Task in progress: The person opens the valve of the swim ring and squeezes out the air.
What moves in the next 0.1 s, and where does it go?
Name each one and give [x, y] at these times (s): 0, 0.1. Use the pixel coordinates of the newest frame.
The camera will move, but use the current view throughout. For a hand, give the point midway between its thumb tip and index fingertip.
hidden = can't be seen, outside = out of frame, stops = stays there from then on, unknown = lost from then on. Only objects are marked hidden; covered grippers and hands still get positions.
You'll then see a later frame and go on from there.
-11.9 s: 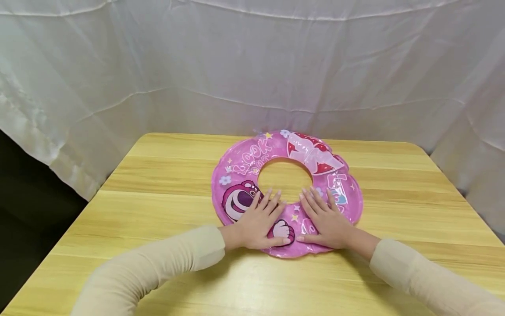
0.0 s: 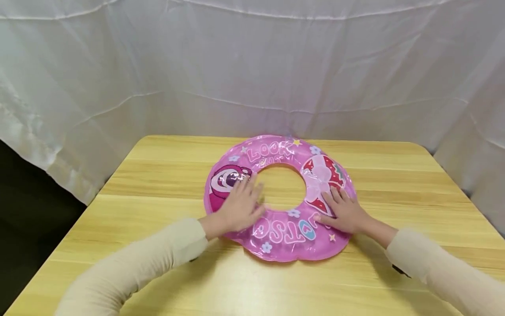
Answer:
left hand: [266, 193] [278, 209]

